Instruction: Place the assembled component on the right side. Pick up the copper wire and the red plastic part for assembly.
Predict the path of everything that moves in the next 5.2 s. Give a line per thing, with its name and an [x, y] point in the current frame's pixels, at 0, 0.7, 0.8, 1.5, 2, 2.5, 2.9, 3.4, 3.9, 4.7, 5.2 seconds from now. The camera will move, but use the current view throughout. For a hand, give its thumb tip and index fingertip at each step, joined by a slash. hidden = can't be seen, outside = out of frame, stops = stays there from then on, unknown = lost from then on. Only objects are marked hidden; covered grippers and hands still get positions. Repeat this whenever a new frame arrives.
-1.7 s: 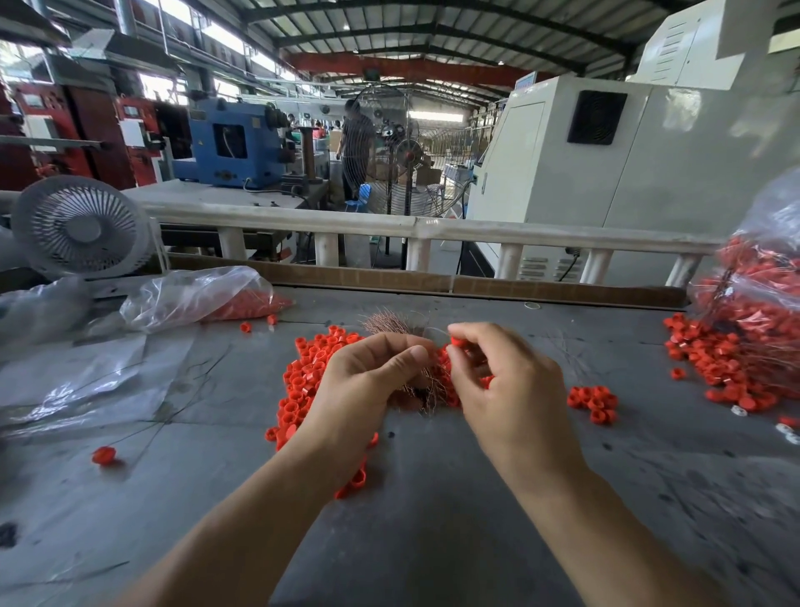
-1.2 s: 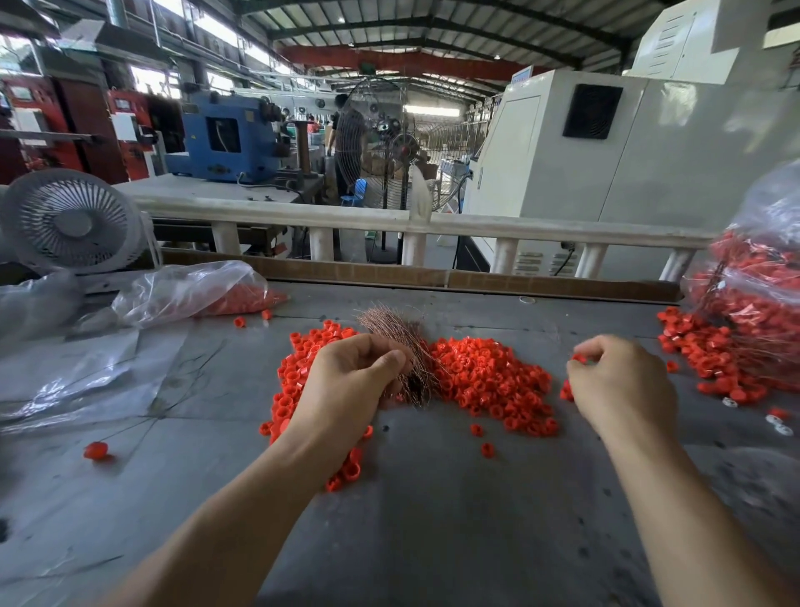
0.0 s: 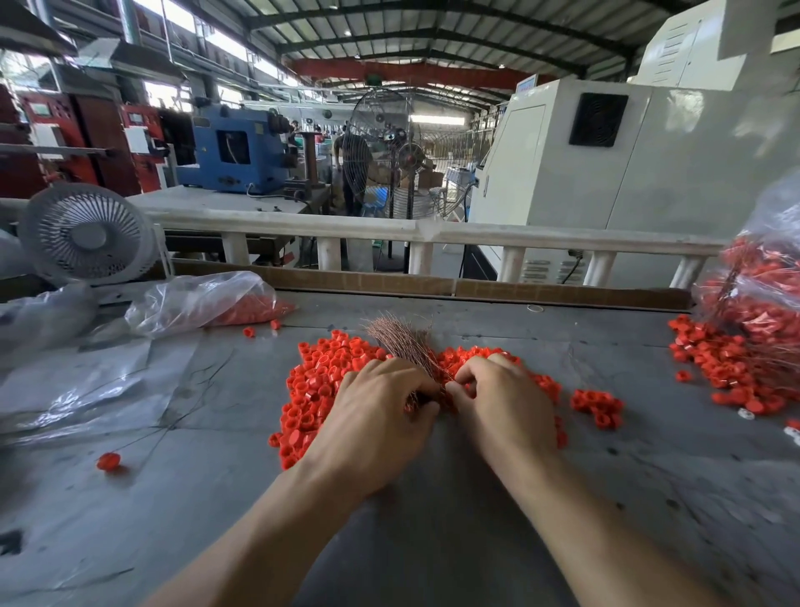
thin copper wire: hidden hidden [416, 363] [426, 356] [461, 346] [501, 342] [499, 341] [480, 349] [475, 352] [472, 352] [461, 356]
left hand: [436, 400]/[444, 384] [415, 393]/[427, 363] [400, 391]/[425, 379] [422, 353]/[421, 353] [379, 341]/[376, 353] [386, 411]/[376, 394] [377, 417]/[363, 408] [381, 412]/[374, 403] [384, 406]/[369, 398] [387, 372]/[389, 360] [414, 360]/[412, 358]
right hand: [448, 378]/[459, 381] [431, 366]/[438, 368] [421, 369]/[428, 370] [431, 362]/[426, 365] [467, 343]/[460, 349] [513, 324]/[500, 326] [497, 333]/[483, 333] [479, 343]/[465, 346] [476, 347]/[461, 348] [473, 348]/[459, 352] [465, 351]/[451, 354]

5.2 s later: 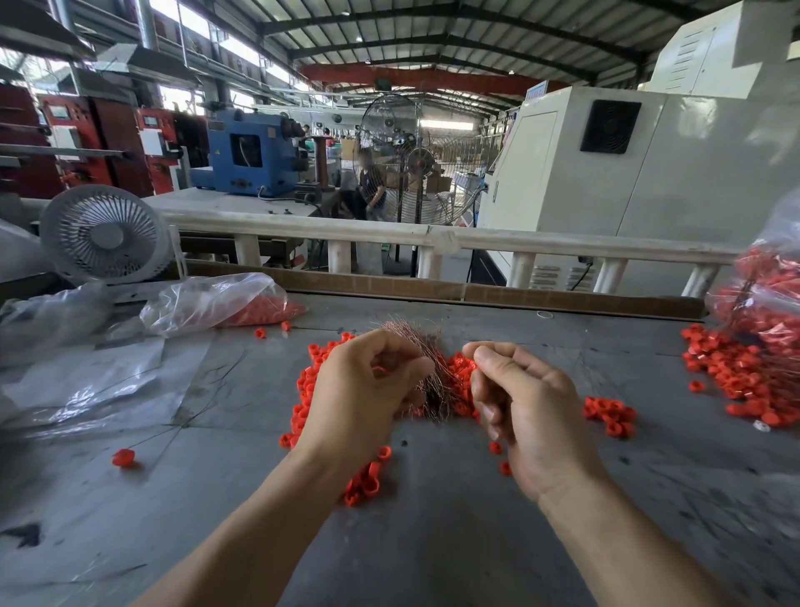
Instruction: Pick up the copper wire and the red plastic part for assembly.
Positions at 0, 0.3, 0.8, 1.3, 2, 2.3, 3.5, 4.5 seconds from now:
thin copper wire: [472, 360] [459, 364] [452, 363] [444, 366] [445, 371] [443, 372] [450, 371] [439, 368]
red plastic cap: [380, 370] [416, 355] [428, 351] [433, 356] [436, 361] [438, 362] [440, 361] [433, 344]
left hand: [425, 364]/[424, 362] [425, 367]/[424, 345] [430, 368]/[435, 340] [439, 372]/[433, 354] [434, 374]/[437, 352] [437, 377]/[442, 356] [428, 368]/[441, 349] [429, 344]/[436, 338]
right hand: [477, 356]/[462, 358] [466, 361]/[454, 356] [460, 360]/[452, 363] [448, 365]/[443, 371] [449, 366]/[443, 368] [445, 367]/[445, 368] [454, 365]/[450, 374] [457, 372]/[436, 361]

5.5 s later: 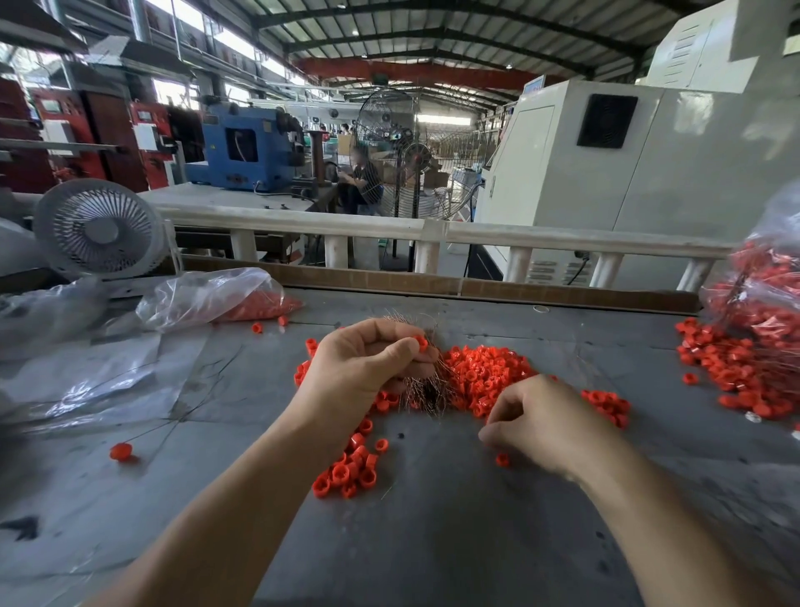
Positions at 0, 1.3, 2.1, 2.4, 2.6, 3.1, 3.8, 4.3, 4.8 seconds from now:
thin copper wire: [422, 360] [440, 373] [443, 376] [444, 375] [444, 375] [438, 377] stops
red plastic cap: [420, 342] [441, 349] [446, 356] [445, 357] [445, 356] [437, 353] stops
small red plastic insert: hidden [479, 332] [448, 353] [447, 354] [446, 354] [437, 352] stops
left hand: [413, 342]/[420, 338] [435, 351]/[439, 344] [440, 363]/[446, 354] [439, 366]/[445, 355] [440, 368]/[446, 355] [433, 360]/[438, 353] stops
right hand: [475, 434]/[488, 436] [482, 338]/[482, 326] [455, 362]/[448, 354] [456, 361]/[450, 355] [455, 362]/[448, 357] [438, 366]/[441, 352] [441, 361]/[446, 352] [433, 361]/[444, 351] [440, 358]/[444, 351]

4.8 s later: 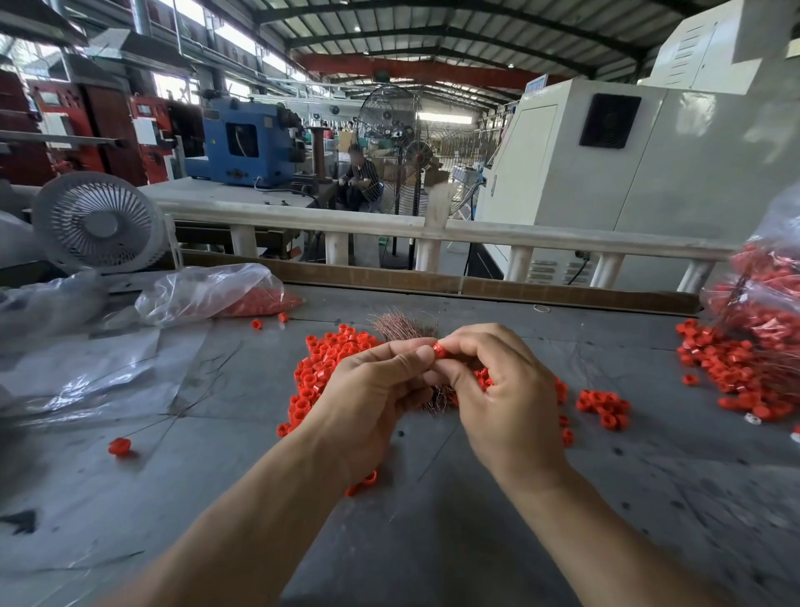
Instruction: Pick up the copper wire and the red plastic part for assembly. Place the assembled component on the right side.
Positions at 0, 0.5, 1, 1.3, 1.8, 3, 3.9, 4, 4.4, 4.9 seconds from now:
thin copper wire: [441, 378] [444, 375] [436, 370] [428, 341] [439, 351] [568, 351] hidden hidden hidden hidden
left hand: [429, 357]/[438, 350] [431, 350]/[437, 348] [430, 348]/[438, 348] [432, 354]/[430, 338] [435, 354]/[441, 357] [380, 341]/[390, 336] [370, 363]/[377, 354] [370, 365]/[373, 351] [378, 371]/[364, 344] [411, 371]/[409, 345]
right hand: [442, 356]/[446, 349] [452, 346]/[454, 349] [445, 346]/[440, 330] [452, 340]/[446, 335] [441, 357]/[440, 354] [562, 349]/[560, 346] [464, 389]/[467, 384] [446, 396]/[455, 386] [453, 390]/[457, 389] [460, 372]/[460, 378]

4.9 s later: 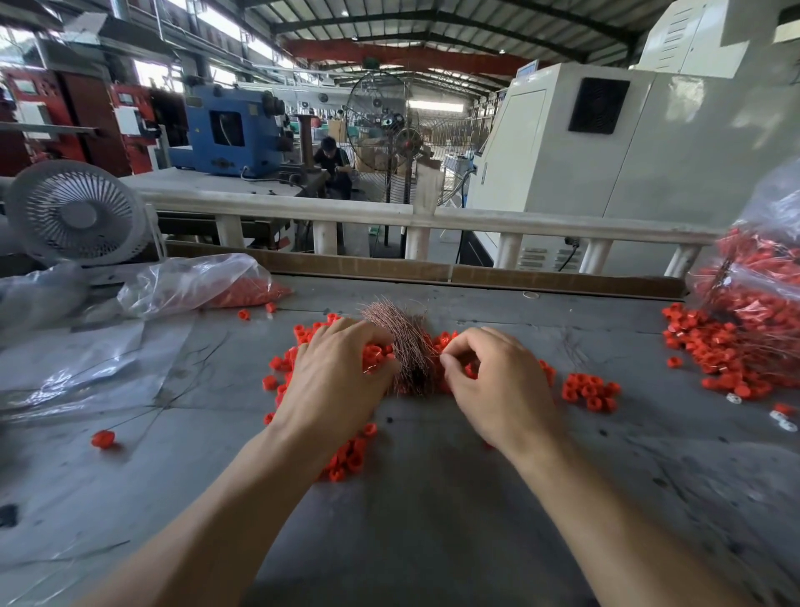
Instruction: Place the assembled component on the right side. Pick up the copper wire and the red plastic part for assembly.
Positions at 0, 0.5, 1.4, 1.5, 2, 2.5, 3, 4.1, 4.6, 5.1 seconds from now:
thin copper wire: [439, 358] [427, 344] [418, 358] [417, 358] [457, 341] [450, 343] [441, 348] [431, 346] [429, 348] [435, 345]
red plastic cap: hidden [369, 429] [369, 429] [369, 429] [369, 429] hidden hidden [408, 332] [418, 334] [427, 333]
left hand: [398, 357]/[396, 332] [417, 354]/[417, 352] [401, 350]/[401, 365] [401, 352]/[401, 367] [382, 413]/[372, 407] [384, 404]/[391, 396] [364, 414]/[366, 398] [410, 348]/[413, 323] [420, 352]/[421, 325] [412, 343]/[421, 324]
right hand: [447, 358]/[448, 363] [434, 342]/[424, 328] [424, 360]/[423, 365] [422, 358]/[423, 367] [461, 337]/[458, 346] [453, 340]/[450, 346] [444, 347]/[444, 357] [435, 346]/[434, 350] [430, 349]/[428, 352] [437, 344]/[436, 349]

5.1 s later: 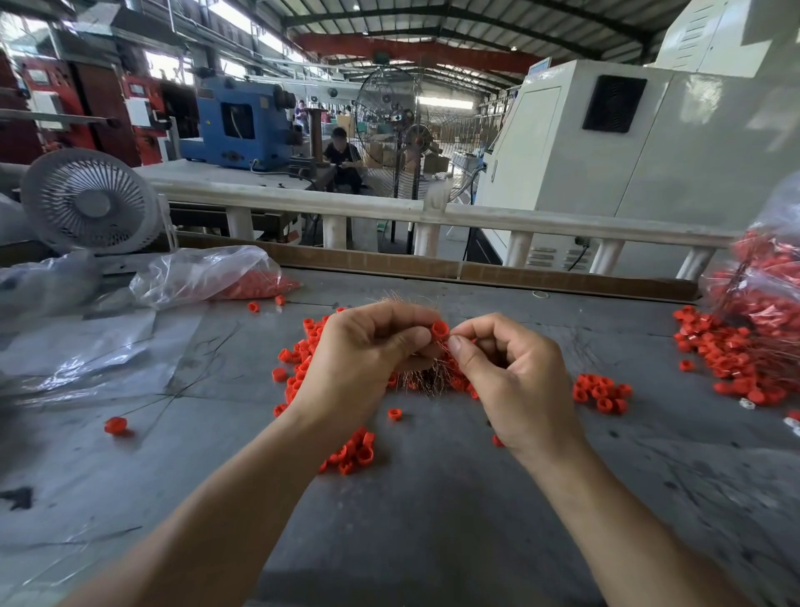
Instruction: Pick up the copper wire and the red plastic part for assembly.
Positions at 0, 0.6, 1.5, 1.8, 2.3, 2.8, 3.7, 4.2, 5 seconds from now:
thin copper wire: [448, 342] [447, 343] [425, 332] [415, 328] [412, 328] [443, 352] [439, 357] stops
red plastic cap: [440, 329] [434, 332] [415, 305] [408, 301] [406, 303] [442, 330] [438, 338] [434, 341] [439, 336]
small red plastic insert: [395, 414] [395, 414] [395, 414] [392, 413] [417, 375] [447, 326] [439, 336] stops
left hand: [424, 338]/[434, 320] [419, 340]/[437, 320] [405, 312]/[420, 300] [399, 307]/[410, 298] [397, 310]/[409, 300] [431, 341]/[445, 324] [429, 345]/[443, 331] [428, 348]/[438, 347] [423, 333]/[439, 350]
right hand: [449, 340]/[448, 345] [454, 340]/[449, 343] [451, 337]/[453, 343] [393, 407]/[395, 402] [404, 386]/[401, 382] [451, 334]/[450, 326] [450, 345]/[445, 337] [435, 353]/[442, 339] [438, 337]/[444, 339]

